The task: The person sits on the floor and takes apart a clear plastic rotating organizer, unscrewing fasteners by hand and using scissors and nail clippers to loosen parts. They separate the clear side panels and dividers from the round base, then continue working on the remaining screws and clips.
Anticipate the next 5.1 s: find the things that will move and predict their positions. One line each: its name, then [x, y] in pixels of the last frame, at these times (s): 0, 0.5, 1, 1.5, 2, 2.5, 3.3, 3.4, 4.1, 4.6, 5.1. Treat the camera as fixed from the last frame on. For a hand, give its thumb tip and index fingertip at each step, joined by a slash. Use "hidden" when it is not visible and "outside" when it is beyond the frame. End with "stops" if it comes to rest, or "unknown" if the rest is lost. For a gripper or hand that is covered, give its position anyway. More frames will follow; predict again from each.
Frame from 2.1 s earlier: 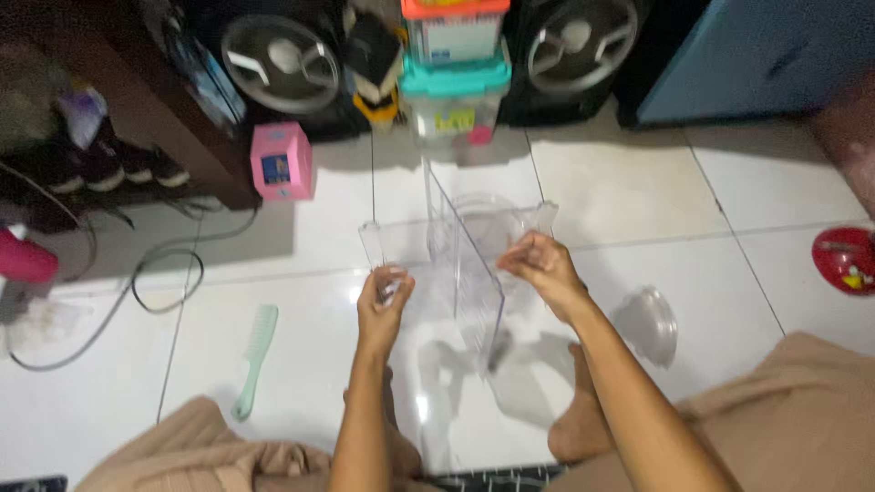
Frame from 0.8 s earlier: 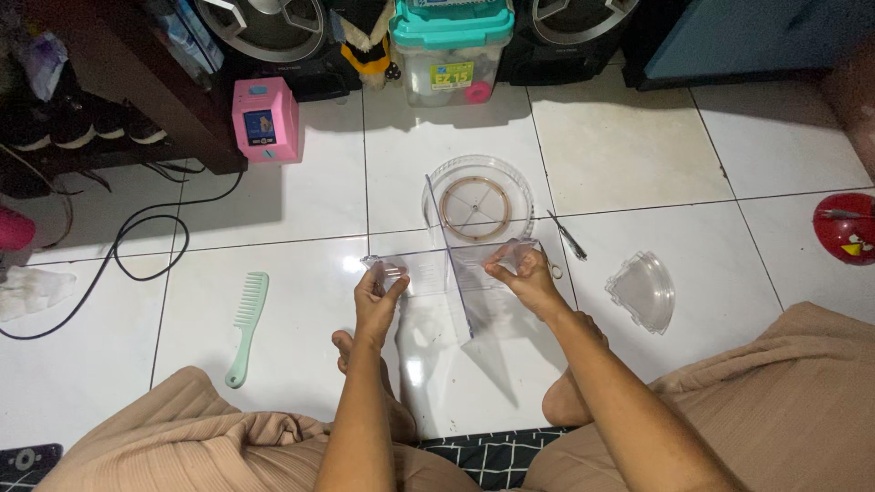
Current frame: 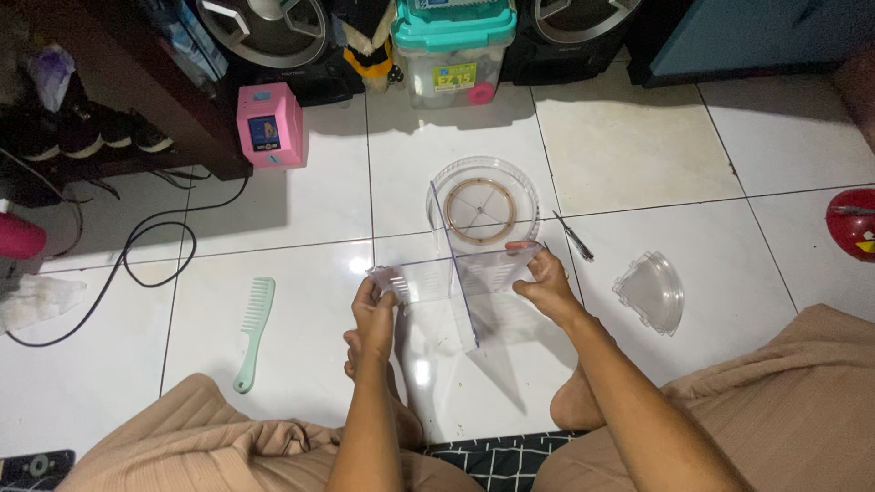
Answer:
clear cross-shaped divider panels: [458, 279] [462, 259] stops
clear round base with orange ring: [481, 210] [481, 210] [481, 210] [492, 200] [522, 41] [463, 38] [466, 176] [468, 186] [478, 243] [478, 233] [478, 234]
left hand: [393, 288]/[392, 264] [336, 194]/[342, 182] [500, 113]/[499, 114] [517, 149]/[513, 147] outside/[474, 46] [334, 71]/outside [362, 220]/[379, 222] [363, 221]/[385, 231] [392, 283]/[397, 300] [383, 274]/[380, 267] [374, 261]/[376, 267]
right hand: [508, 281]/[501, 239] [536, 218]/[538, 212] [523, 196]/[533, 218] [524, 205]/[522, 207] [603, 84]/[613, 54] [611, 127]/[618, 48] [569, 159]/[551, 137] [562, 166]/[547, 142] [547, 210]/[534, 177] [552, 201]/[540, 180] [559, 216]/[552, 192]

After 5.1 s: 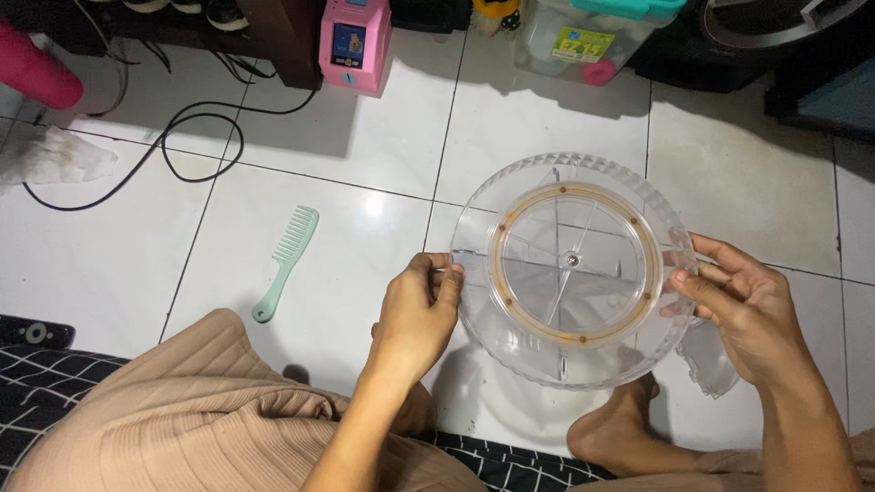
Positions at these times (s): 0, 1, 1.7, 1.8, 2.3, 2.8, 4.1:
clear round base with orange ring: [573, 264] [561, 267] [548, 279] [546, 280] stops
left hand: [456, 267]/[451, 268] [455, 262]/[445, 255] [449, 258]/[447, 265] [444, 260]/[448, 263] [440, 260]/[448, 267] [445, 259]/[453, 266] [547, 179]/[553, 182]
right hand: [681, 277]/[676, 243] [655, 286]/[659, 250] [666, 294]/[652, 269] [665, 295]/[651, 270] [657, 310]/[646, 277] [656, 306]/[644, 278] [650, 298]/[641, 276]

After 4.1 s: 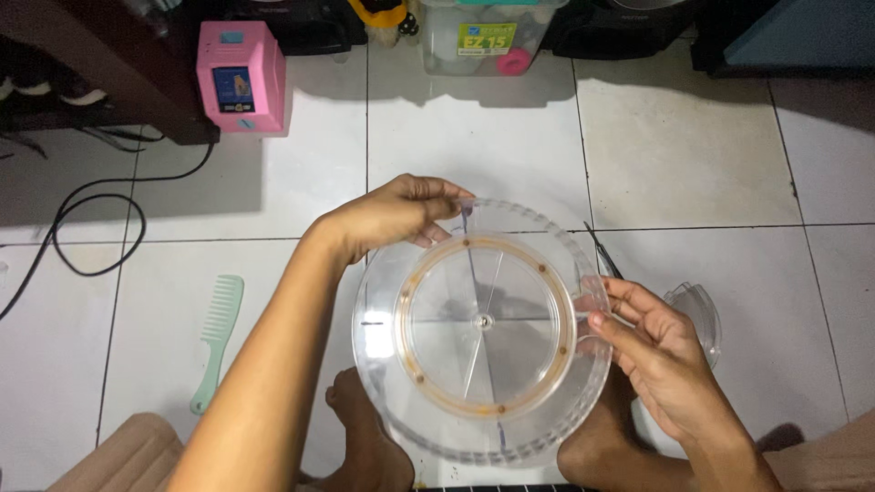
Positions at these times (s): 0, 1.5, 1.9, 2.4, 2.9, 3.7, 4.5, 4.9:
clear round base with orange ring: [484, 325] [483, 324] [483, 322] [483, 320] [481, 319] [482, 336] [489, 347] [486, 345]
left hand: [456, 207]/[470, 203] [446, 218]/[461, 199] [448, 219]/[463, 197] [452, 216]/[465, 195] [455, 233]/[434, 196] [511, 320]/[472, 251] [507, 329]/[465, 263] [482, 351]/[437, 295]
right hand: [597, 316]/[586, 288] [610, 308]/[591, 277] [604, 304]/[588, 273] [594, 298]/[583, 272] [589, 318]/[612, 279] [519, 355]/[536, 288] [518, 365]/[535, 294] [518, 407]/[550, 334]

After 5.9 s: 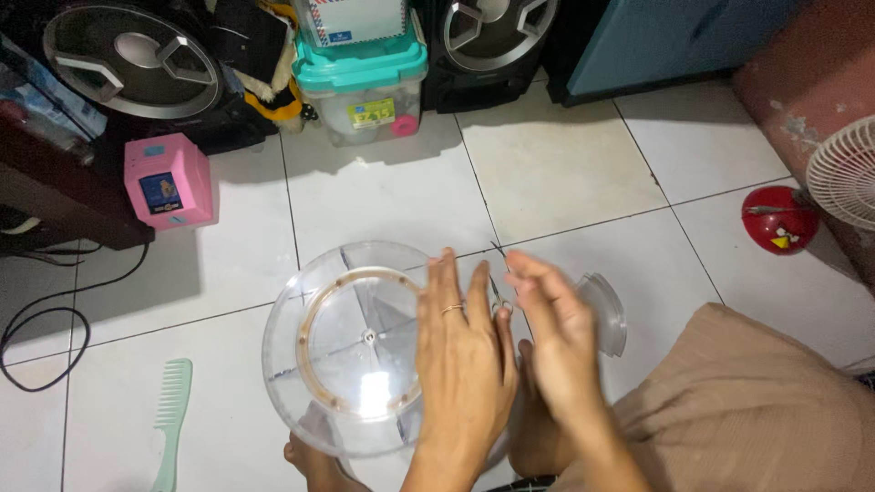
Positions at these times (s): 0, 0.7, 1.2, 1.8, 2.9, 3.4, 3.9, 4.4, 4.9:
clear round base with orange ring: [370, 340] [384, 322] [375, 344] [358, 379] stops
left hand: [497, 313]/[471, 265] [376, 331]/[363, 299] [380, 359]/[378, 353] [385, 429]/[375, 375] outside outside outside outside/[526, 404] outside
right hand: [525, 280]/[510, 257] [450, 318]/[452, 297] [441, 361]/[483, 319] [380, 413]/[380, 367] outside outside outside [814, 477]/[786, 456] unknown

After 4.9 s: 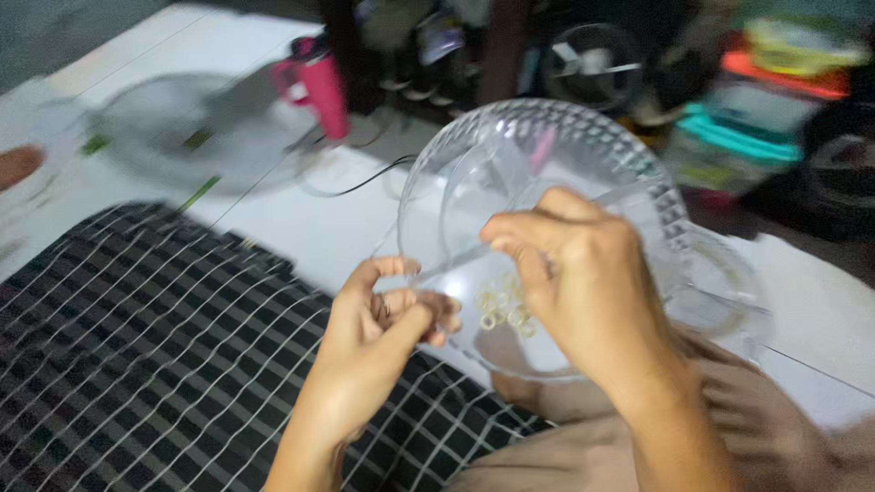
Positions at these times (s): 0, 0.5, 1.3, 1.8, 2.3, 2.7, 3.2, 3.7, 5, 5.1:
clear round compartment tray: [544, 239] [340, 350] [347, 366] [346, 367] hidden hidden hidden hidden hidden hidden
metal nail clipper with file: [741, 380] [741, 380] [741, 380] [741, 380] [741, 380] [741, 380] [741, 380] [741, 380] [744, 362] [743, 371]
small scissors with pale handles: [708, 393] [708, 393] [708, 393] [708, 393] [708, 393] [708, 393] [708, 393] [753, 385] [720, 407] [720, 407]
left hand: [429, 305]/[419, 268] [323, 433]/[304, 415] [325, 442]/[293, 439] [436, 347]/[428, 332] [840, 301]/[819, 307] [715, 287]/[705, 289] [815, 350]/[808, 347] [766, 398]/[761, 403] [860, 418]/[850, 421] [862, 415]/[854, 420]
right hand: [519, 240]/[489, 227] [335, 369]/[320, 367] [369, 407]/[368, 410] [452, 342]/[441, 340] [852, 304]/[837, 287] [836, 340]/[834, 330] [740, 385]/[737, 382] [765, 383]/[793, 382] [752, 370]/[770, 359] [753, 370]/[763, 364]

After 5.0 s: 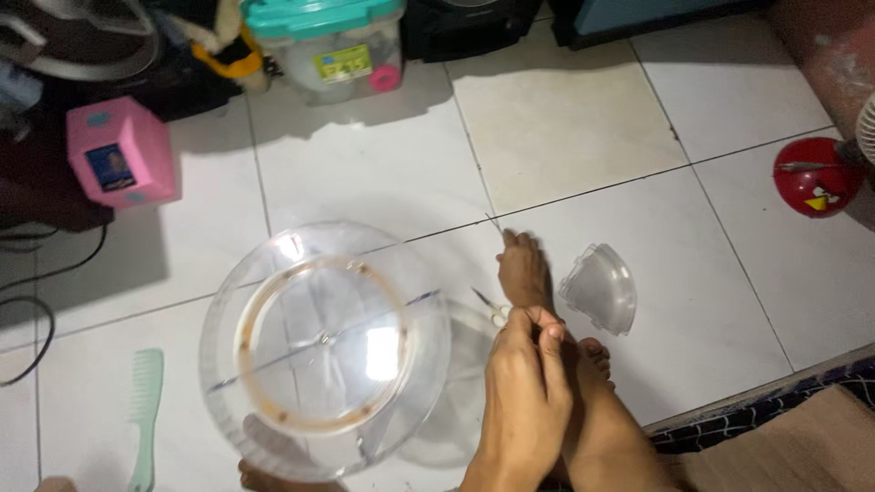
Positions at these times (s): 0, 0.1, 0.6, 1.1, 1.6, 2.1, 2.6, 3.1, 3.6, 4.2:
metal nail clipper with file: [496, 225] [502, 232] [514, 245] [421, 437] [409, 418] [395, 417] [407, 419] [427, 388] [449, 379] [480, 382]
tiny pale rubber ring: hidden hidden hidden [359, 432] [363, 431] [358, 427] [361, 439] [370, 427] stops
left hand: [551, 325]/[549, 327] [555, 311]/[555, 314] [465, 400]/[474, 399] [336, 444]/[333, 437] [341, 453]/[337, 442] [363, 466]/[335, 435] [368, 455]/[349, 424] [389, 459]/[363, 425] stops
right hand: [495, 247]/[502, 222] [496, 245]/[501, 230] [506, 213]/[495, 220] [376, 439]/[372, 407] [387, 425]/[385, 412] [383, 416]/[377, 396] [389, 427]/[386, 406] [433, 407]/[444, 390] [461, 392]/[468, 370] [523, 366]/[503, 376]

